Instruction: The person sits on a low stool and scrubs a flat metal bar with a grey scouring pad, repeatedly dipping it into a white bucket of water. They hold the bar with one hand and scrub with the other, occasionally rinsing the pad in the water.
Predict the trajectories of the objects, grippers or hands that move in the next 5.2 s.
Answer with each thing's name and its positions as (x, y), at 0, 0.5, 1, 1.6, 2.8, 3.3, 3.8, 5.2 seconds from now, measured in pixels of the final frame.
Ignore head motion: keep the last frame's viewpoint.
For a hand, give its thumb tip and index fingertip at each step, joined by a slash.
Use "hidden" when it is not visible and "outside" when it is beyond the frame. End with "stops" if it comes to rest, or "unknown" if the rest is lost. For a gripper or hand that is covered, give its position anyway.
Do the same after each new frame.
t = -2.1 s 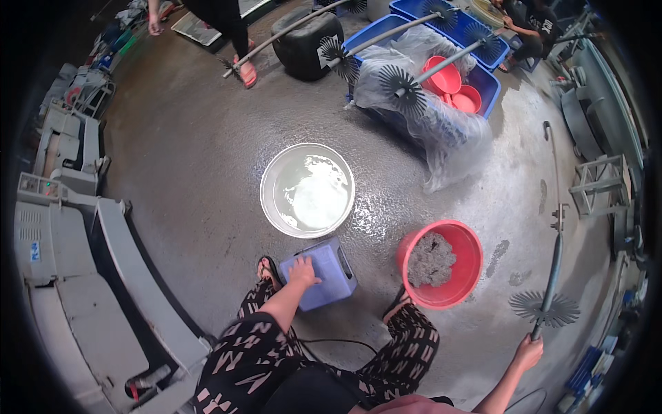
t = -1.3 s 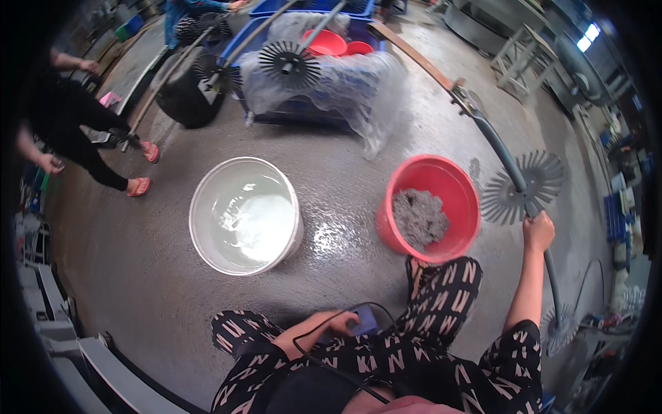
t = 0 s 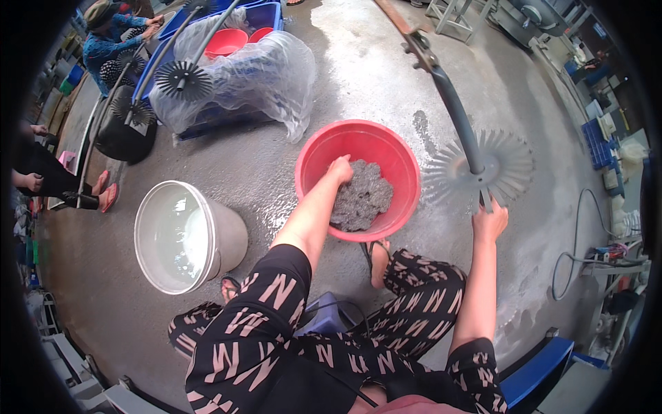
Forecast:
long metal rod with spiked discs and flat copper bar: (485, 194) (486, 192) (465, 176) (419, 179) (348, 176) (325, 185) (336, 200) (328, 207)
grey scouring pad: hidden (361, 170) (348, 174) (270, 230) hidden (355, 259) (269, 289) (147, 231)
red plastic bucket with steel wool: (358, 180) (358, 180) (358, 180) (358, 180) (441, 194) (432, 199) stops
left hand: (347, 169)/(349, 154) (358, 188)/(356, 165) (348, 161)/(344, 141) (256, 233)/(256, 221) (408, 217)/(404, 205) (351, 240)/(334, 231) (256, 288)/(258, 278) (167, 227)/(159, 222)
right hand: (479, 199)/(488, 189) (481, 203)/(489, 192) (463, 189)/(473, 179) (416, 191)/(428, 180) (353, 184)/(364, 173) (333, 196)/(343, 182) (336, 211)/(350, 196) (337, 214)/(343, 206)

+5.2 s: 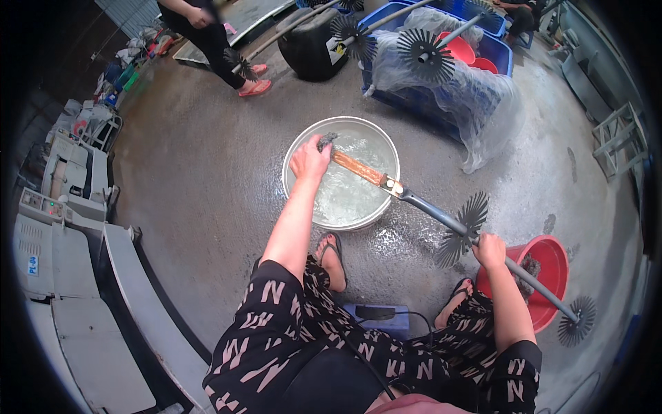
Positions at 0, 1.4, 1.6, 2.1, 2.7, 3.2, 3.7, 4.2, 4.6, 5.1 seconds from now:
grey scouring pad: (326, 142) (375, 175) (324, 171) (368, 173) (367, 168) (333, 151) (350, 160) (374, 175) (345, 157) (369, 172)
left hand: (347, 154)/(339, 144) (366, 171)/(359, 162) (336, 180)/(328, 168) (366, 171)/(358, 163) (359, 161)/(348, 153) (352, 158)/(342, 152) (363, 166)/(353, 159) (370, 176)/(362, 166) (358, 162)/(351, 155) (370, 175)/(360, 165)

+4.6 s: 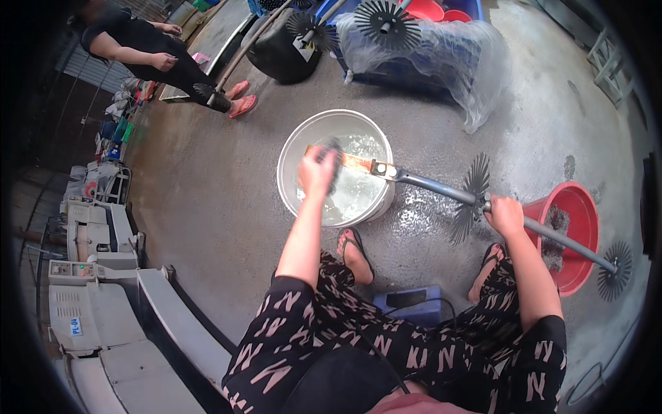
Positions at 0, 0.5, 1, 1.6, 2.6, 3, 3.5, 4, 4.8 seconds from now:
grey scouring pad: (330, 153) (358, 162) (352, 159) (340, 190) (377, 176) (379, 173) (378, 171) (380, 172) (384, 162)
left hand: (345, 155)/(337, 149) (360, 165)/(349, 157) (349, 158)/(340, 154) (344, 207)/(340, 191) (383, 181)/(373, 171) (380, 179)/(372, 173) (381, 172)/(376, 170) (379, 180)/(376, 173) (382, 170)/(378, 160)

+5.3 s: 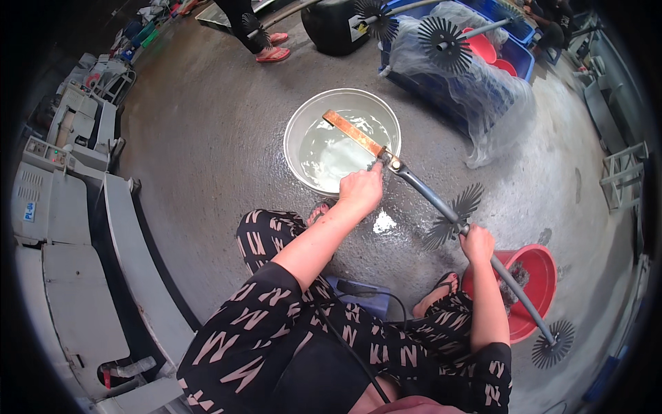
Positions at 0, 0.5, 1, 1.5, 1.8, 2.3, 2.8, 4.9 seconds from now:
left hand: (378, 175)/(377, 165) (381, 170)/(381, 161) (385, 175)/(386, 158) (378, 180)/(379, 160) (378, 178)/(380, 158) (384, 181)/(385, 165) (378, 177)/(379, 166) (368, 180)/(367, 174)
right hand: (462, 236)/(470, 235) (462, 237)/(472, 235) (463, 237)/(472, 236) (463, 235)/(472, 233) (505, 208)/(512, 195) (398, 159)/(403, 153) (395, 153)/(398, 150) (392, 161)/(396, 158)

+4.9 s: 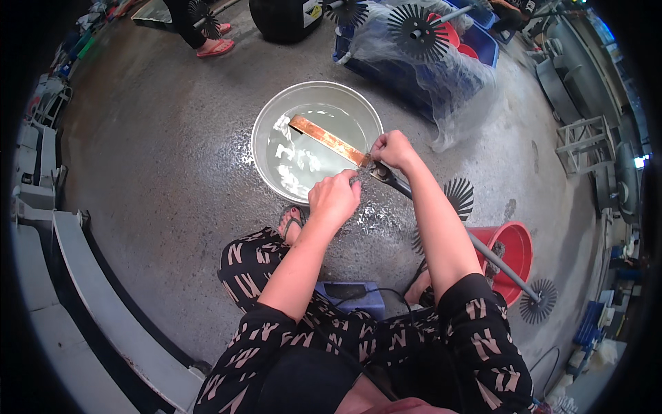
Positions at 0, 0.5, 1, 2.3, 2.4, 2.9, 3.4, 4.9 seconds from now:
long metal rod with spiked discs and flat copper bar: (451, 223) (453, 225) (454, 227) (452, 226) (451, 227) (461, 211) stops
grey scouring pad: (358, 175) (352, 180) (322, 179) (357, 165) (358, 166) (299, 157) (361, 159) (362, 142)
left hand: (357, 184)/(352, 178) (343, 185)/(338, 178) (318, 196)/(313, 187) (361, 192)/(350, 159) (362, 194)/(352, 165) (302, 165)/(298, 155) (361, 171)/(357, 154) (365, 148)/(365, 134)
right hand: (372, 159)/(376, 155) (368, 173)/(373, 168) (491, 196)/(498, 196) (433, 230)/(446, 223) (433, 230)/(445, 223) (440, 216)/(450, 212) (442, 219)/(453, 218) (441, 217)/(453, 217)

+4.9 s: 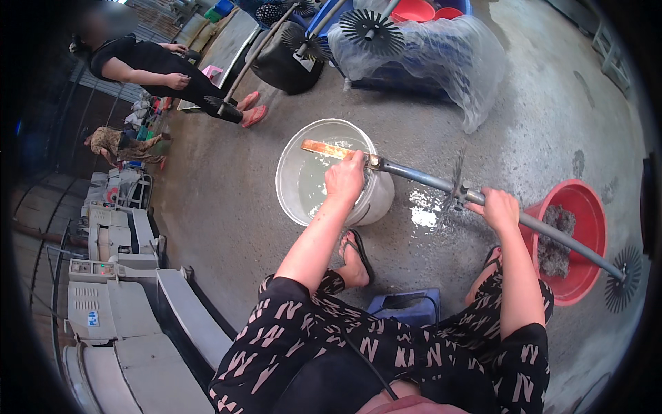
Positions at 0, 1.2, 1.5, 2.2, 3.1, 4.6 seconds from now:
grey scouring pad: (358, 161) (355, 162) (360, 157) (358, 161) (333, 196) (349, 172)
left hand: (362, 166)/(358, 153) (359, 165)/(358, 159) (361, 162)/(359, 161) (360, 156)/(358, 155) (334, 188)/(333, 184) (360, 173)/(359, 173)

